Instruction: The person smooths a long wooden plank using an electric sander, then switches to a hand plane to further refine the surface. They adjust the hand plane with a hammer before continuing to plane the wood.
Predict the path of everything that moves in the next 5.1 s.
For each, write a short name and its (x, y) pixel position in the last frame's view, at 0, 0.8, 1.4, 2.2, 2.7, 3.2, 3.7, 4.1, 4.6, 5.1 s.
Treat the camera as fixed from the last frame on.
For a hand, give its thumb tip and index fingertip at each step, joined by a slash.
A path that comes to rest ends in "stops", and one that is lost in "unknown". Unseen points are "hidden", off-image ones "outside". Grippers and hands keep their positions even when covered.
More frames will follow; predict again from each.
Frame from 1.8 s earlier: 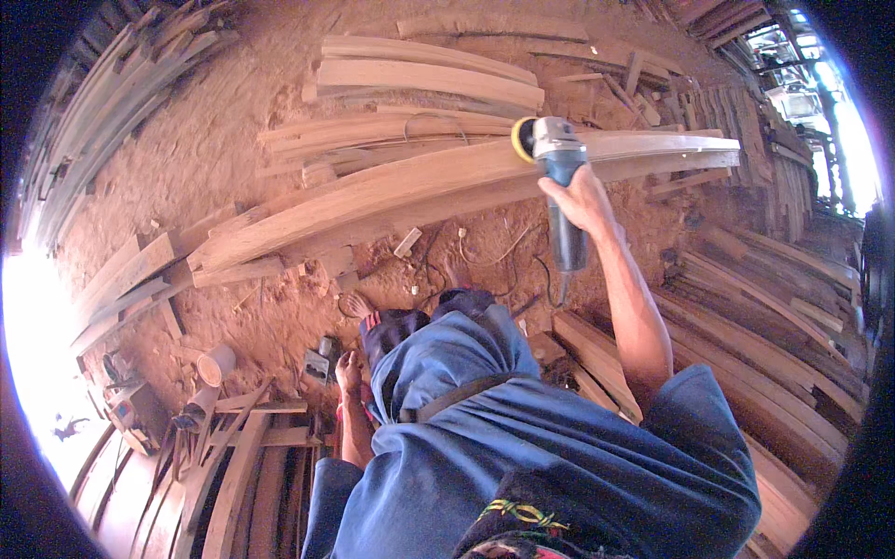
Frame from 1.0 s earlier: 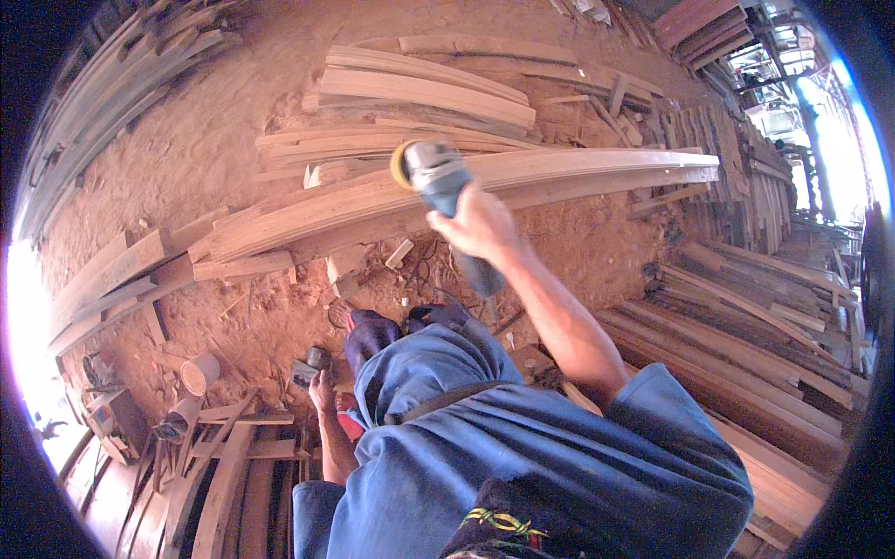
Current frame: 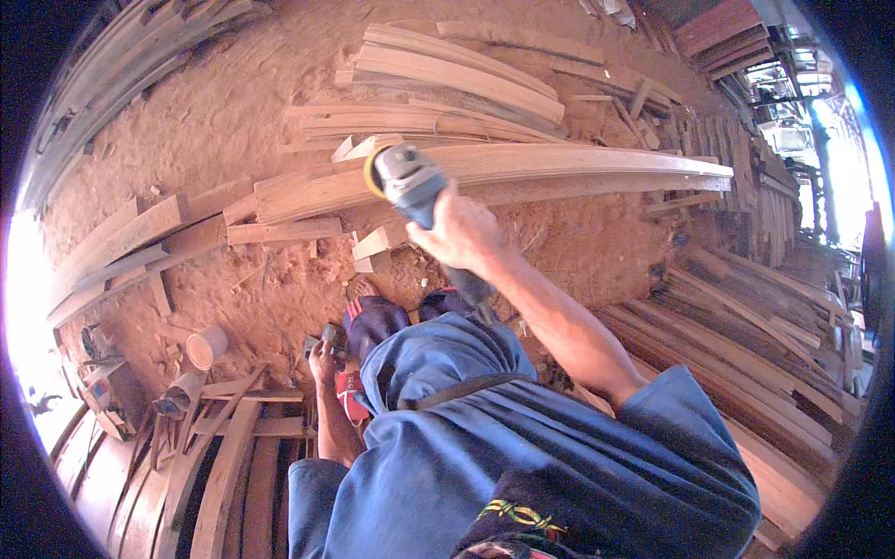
blue and silver electric disc sander: (424, 210) (607, 181) (383, 198) (550, 193) (378, 197) (336, 212) (494, 198) (356, 215) (313, 229) (323, 225)
left hand: (327, 339)/(329, 340) (346, 332)/(346, 333) (318, 343)/(319, 344) (310, 342)/(312, 342) (319, 352)/(323, 353) (320, 357)/(322, 357) (319, 351)/(322, 352) (319, 356)/(323, 355) (321, 362)/(324, 361) (319, 364)/(325, 364)
right hand: (413, 228)/(451, 192) (591, 184)/(599, 181) (367, 219)/(402, 185) (524, 194)/(538, 191) (355, 217)/(404, 186) (321, 229)/(360, 202) (467, 206)/(489, 195) (334, 235)/(378, 200) (299, 252)/(342, 199) (308, 240)/(347, 203)

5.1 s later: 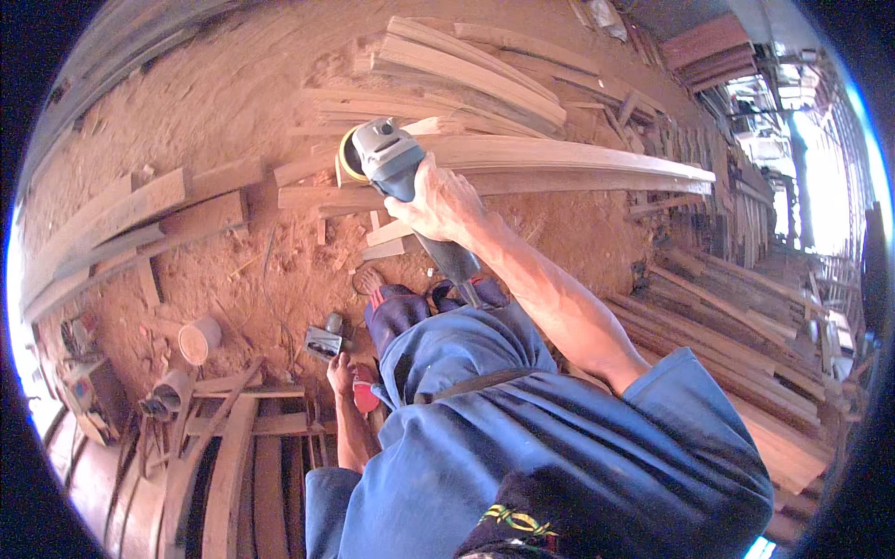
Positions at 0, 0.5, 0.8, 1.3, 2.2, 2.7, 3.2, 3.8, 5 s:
blue and silver electric disc sander: (408, 189) (553, 187) (608, 270) (598, 297) (648, 295) (546, 208) (410, 180) (408, 182) (559, 180)
left hand: (341, 350)/(344, 351) (330, 325)/(330, 326) (368, 308)/(361, 297) (574, 337)/(566, 322) (626, 343)/(619, 301) (446, 231)/(434, 221) (317, 237)/(313, 234) (306, 193)/(307, 194) (355, 161)/(309, 156)
right hand: (397, 202)/(431, 171) (538, 188)/(554, 181) (604, 260)/(605, 256) (603, 297)/(594, 290) (661, 299)/(644, 284) (538, 223)/(542, 193) (396, 199)/(425, 164) (395, 200)/(428, 167) (547, 183)/(574, 178)

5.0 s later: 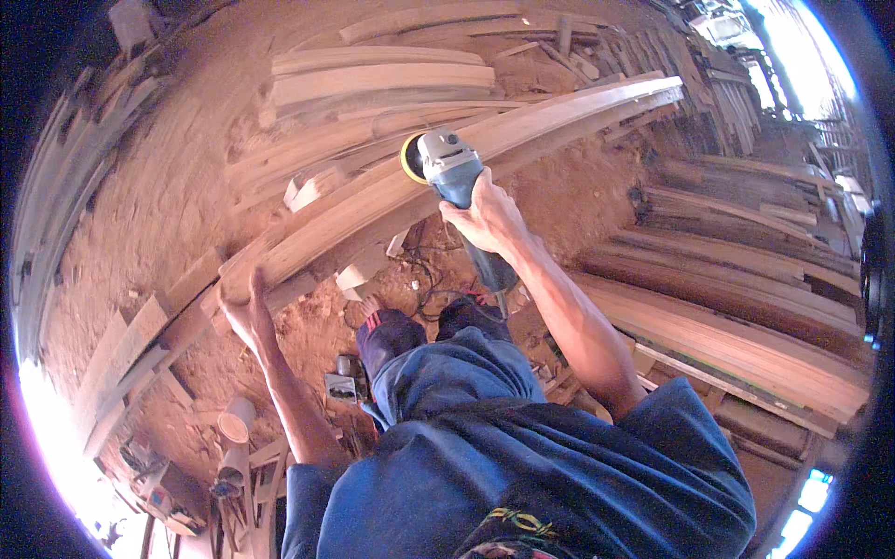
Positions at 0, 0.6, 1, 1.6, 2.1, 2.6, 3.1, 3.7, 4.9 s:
blue and silver electric disc sander: (461, 193) (552, 148) (609, 124) (560, 135) (476, 164) (596, 125) (507, 162) (375, 232) (500, 176)
left hand: (252, 272)/(218, 282) (482, 194)/(462, 153) (539, 172)/(525, 131) (493, 184)/(463, 145) (390, 220)/(337, 206) (482, 192)/(449, 155) (384, 237)/(330, 224) (325, 373)/(309, 370) (347, 377)/(346, 378)
right hand: (444, 208)/(484, 178) (543, 157)/(566, 138) (600, 124)/(615, 121) (553, 146)/(570, 128) (478, 181)/(494, 154) (583, 128)/(594, 119) (497, 177)/(516, 149) (371, 259)/(390, 208) (476, 185)/(488, 170)

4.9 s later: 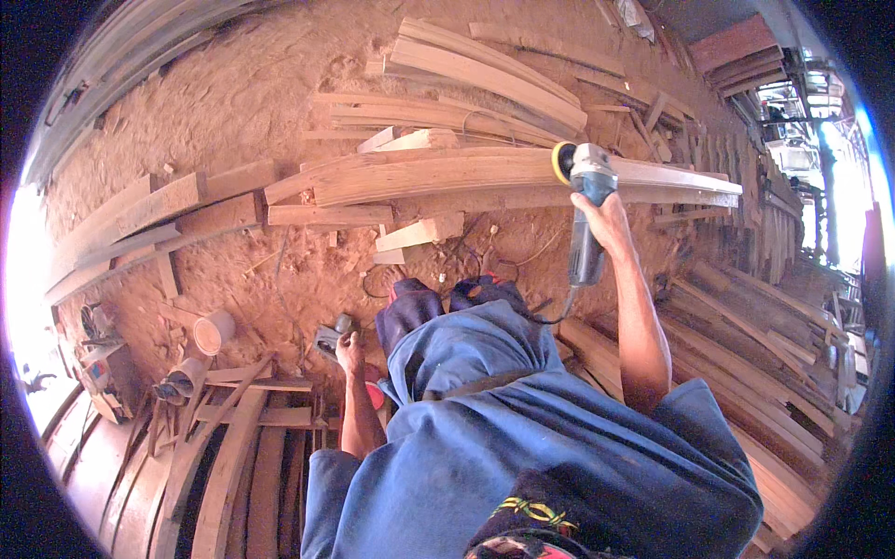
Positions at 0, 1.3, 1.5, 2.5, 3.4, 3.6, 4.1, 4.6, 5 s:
blue and silver electric disc sander: (592, 198) (468, 193) (577, 198) (674, 206) (608, 184) (655, 191) (710, 203) (700, 198) (664, 187)
left hand: (353, 331)/(350, 332) (364, 342)/(363, 343) (381, 318)/(379, 318) (570, 194)/(558, 160) (516, 194)/(493, 169) (573, 190)/(562, 160) (647, 199)/(647, 170) (633, 197)/(630, 170) (612, 202)/(600, 185)
right hand: (571, 196)/(582, 189) (456, 207)/(487, 181) (568, 207)/(591, 192) (669, 206)/(678, 204) (608, 199)/(618, 183) (652, 201)/(660, 191) (707, 202)/(711, 203) (699, 202)/(703, 199) (665, 202)/(668, 187)

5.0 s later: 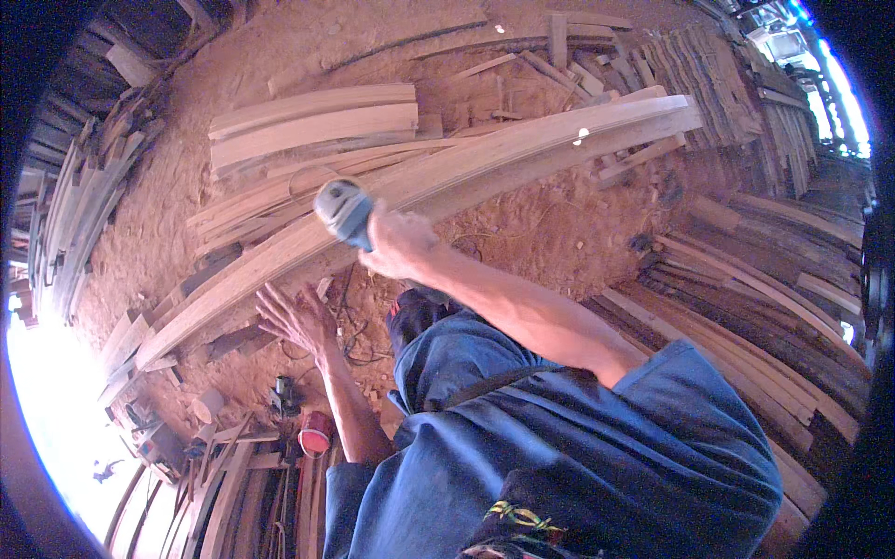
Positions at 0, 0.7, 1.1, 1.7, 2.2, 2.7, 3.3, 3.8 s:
blue and silver electric disc sander: (364, 228) (582, 143) (664, 126) (563, 144) (596, 138) (686, 120) (692, 115) (628, 126)
left hand: (305, 284)/(265, 283) (422, 232)/(375, 223) (513, 184)/(480, 148) (435, 202)/(392, 190) (432, 195)/(389, 191) (475, 174)/(435, 170) (503, 163)/(467, 149) (490, 206)/(459, 207)
right hand: (367, 252)/(388, 214) (561, 162)/(582, 146) (643, 129)/(651, 129) (541, 173)/(557, 152) (574, 164)/(584, 141) (667, 130)/(676, 126) (673, 120)/(680, 118) (611, 141)/(603, 119)

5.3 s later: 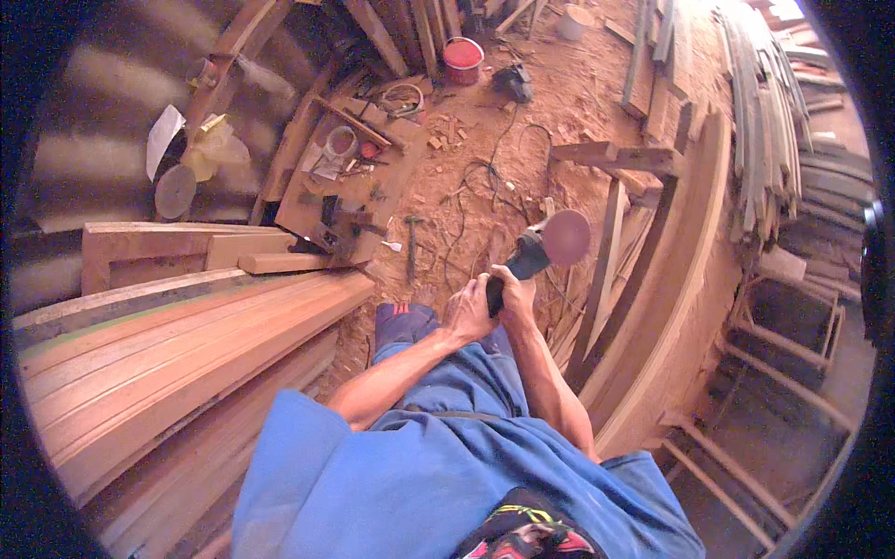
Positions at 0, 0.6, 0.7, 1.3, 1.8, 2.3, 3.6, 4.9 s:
blue and silver electric disc sander: (524, 263) (491, 218) (484, 219) (449, 208) (446, 199) (440, 188) stops
dark wooden hand plane: (340, 239) (340, 239) (340, 239) (340, 239) (340, 239) (340, 239) (381, 186) (451, 253)
small white wax stick: hidden hidden hidden (353, 161) (353, 161) (353, 161) (475, 132) (449, 213)
left hand: (498, 310)/(488, 280) (450, 338)/(417, 326) (456, 341)/(421, 331) (415, 303)/(388, 290) (406, 286)/(383, 280) (332, 245)/(330, 255) (386, 191)/(381, 178) (426, 246)/(413, 209)
right hand: (496, 264)/(505, 265) (478, 227)/(485, 226) (471, 225)/(478, 226) (439, 215)/(447, 214) (437, 206)/(448, 198) (374, 170)/(370, 164) (480, 142)/(479, 147) (478, 213)/(453, 206)

